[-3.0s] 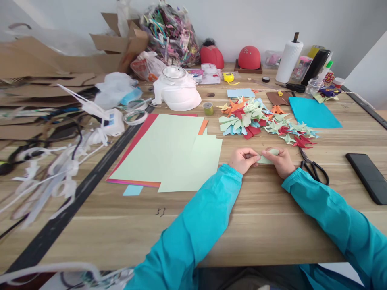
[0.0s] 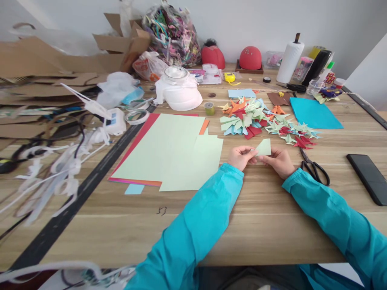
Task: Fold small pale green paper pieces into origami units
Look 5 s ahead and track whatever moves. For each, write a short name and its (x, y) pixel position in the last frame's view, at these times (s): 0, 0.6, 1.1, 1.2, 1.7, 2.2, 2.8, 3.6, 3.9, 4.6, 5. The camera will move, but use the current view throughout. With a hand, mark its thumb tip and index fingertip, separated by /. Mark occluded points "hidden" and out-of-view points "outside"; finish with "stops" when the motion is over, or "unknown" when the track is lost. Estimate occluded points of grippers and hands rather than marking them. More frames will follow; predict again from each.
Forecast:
small pale green folded paper: (264, 148) (265, 148) (267, 151) (267, 151) (267, 149) (261, 147) (268, 149) (269, 149) (271, 147) stops
left hand: (261, 150)/(257, 151) (262, 152)/(258, 152) (263, 153)/(261, 153) (263, 153)/(261, 153) (262, 152)/(260, 153) (258, 148)/(256, 150) (259, 147)/(259, 151) (258, 149)/(259, 148) (253, 144)/(255, 142) (255, 146)/(255, 145) (259, 146)/(256, 152)
right hand: (259, 157)/(261, 157) (261, 155)/(262, 161) (258, 161)/(259, 160) (259, 161)/(259, 161) (259, 158)/(262, 160) (271, 143)/(270, 153) (265, 149)/(265, 152) (265, 149)/(269, 155) (269, 145)/(271, 149) stops

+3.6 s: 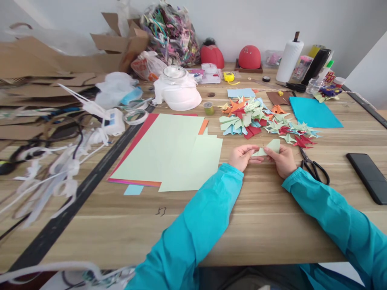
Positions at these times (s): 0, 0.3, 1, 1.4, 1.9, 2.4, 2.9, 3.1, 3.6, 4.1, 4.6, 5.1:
left hand: (258, 148)/(259, 148) (253, 143)/(255, 142) (254, 145)/(255, 145) (258, 146)/(255, 152) (258, 147)/(254, 145) (261, 153)/(255, 151) stops
right hand: (264, 149)/(268, 154) (269, 144)/(271, 148) (271, 144)/(272, 146) (270, 144)/(271, 147) (270, 144)/(269, 148) (263, 153)/(266, 136) (263, 154)/(271, 135) (260, 158)/(263, 152) stops

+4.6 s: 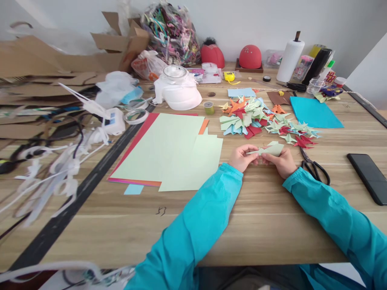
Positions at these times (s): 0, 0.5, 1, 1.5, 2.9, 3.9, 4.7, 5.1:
left hand: (262, 155)/(259, 152) (261, 154)/(258, 152) (262, 155)/(259, 151) (261, 155)/(259, 152) (261, 154)/(260, 151) (259, 153)/(261, 149) (255, 151)/(261, 148) (254, 151)/(260, 149)

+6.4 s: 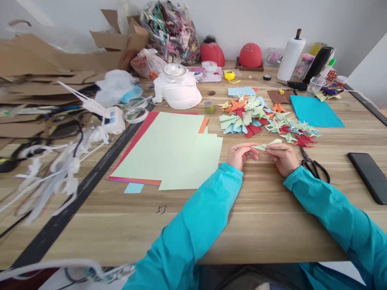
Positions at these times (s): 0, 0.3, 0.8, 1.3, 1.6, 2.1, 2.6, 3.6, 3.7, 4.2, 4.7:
small pale green folded paper: (266, 147) (266, 147) (268, 151) (267, 151) (264, 148) (266, 151) (267, 151) (262, 160) stops
left hand: (251, 148)/(257, 145) (256, 148)/(260, 145) (261, 150)/(260, 151) (262, 151)/(259, 152) (259, 149)/(256, 149) (261, 151)/(258, 152) (261, 148)/(258, 153) (263, 153)/(260, 158) (263, 153)/(260, 158) (264, 154)/(260, 157) (267, 154)/(259, 157)
right hand: (267, 151)/(268, 147) (265, 152)/(267, 149) (262, 156)/(261, 153) (263, 154)/(264, 151) (283, 142)/(284, 130) (262, 153)/(271, 133) (262, 153)/(267, 138) (262, 160)/(260, 157) (261, 159)/(260, 157) (261, 158)/(261, 157) (260, 161)/(261, 159)

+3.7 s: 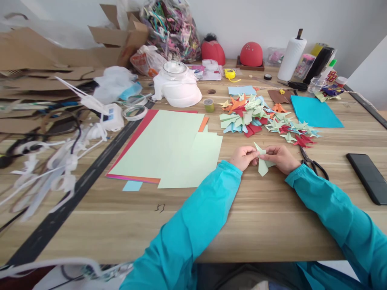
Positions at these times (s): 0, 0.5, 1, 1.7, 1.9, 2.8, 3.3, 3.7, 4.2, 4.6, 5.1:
left hand: (263, 153)/(260, 158) (263, 153)/(260, 157) (267, 154)/(259, 156) (265, 152)/(261, 155) (265, 152)/(260, 154) (262, 146)/(260, 153) (259, 144)/(258, 151) (258, 143)/(257, 152) (258, 143)/(256, 149) (256, 142)/(255, 149) (262, 146)/(259, 155)

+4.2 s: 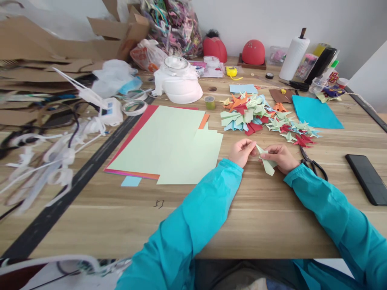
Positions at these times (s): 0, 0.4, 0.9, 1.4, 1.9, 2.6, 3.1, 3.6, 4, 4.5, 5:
small pale green folded paper: (266, 160) (265, 160) (267, 161) (266, 161) (267, 161) (266, 160) (266, 152) (265, 159) (263, 157) (257, 143) (260, 147)
left hand: (259, 142)/(256, 147) (257, 141)/(255, 148) (262, 145)/(259, 153) (267, 149)/(260, 154) (264, 147)/(260, 155) (258, 141)/(257, 149) (270, 161)/(269, 153) (263, 148)/(258, 156) (264, 152)/(258, 154) (254, 139)/(248, 142) (260, 147)/(252, 151)
right hand: (262, 157)/(261, 157) (262, 157)/(261, 157) (262, 158)/(262, 157) (261, 157)/(261, 157) (262, 157)/(263, 157) (260, 159)/(262, 159) (263, 149)/(264, 150) (260, 156)/(259, 157) (260, 158)/(260, 157) (265, 154)/(266, 136) (261, 153)/(260, 149)

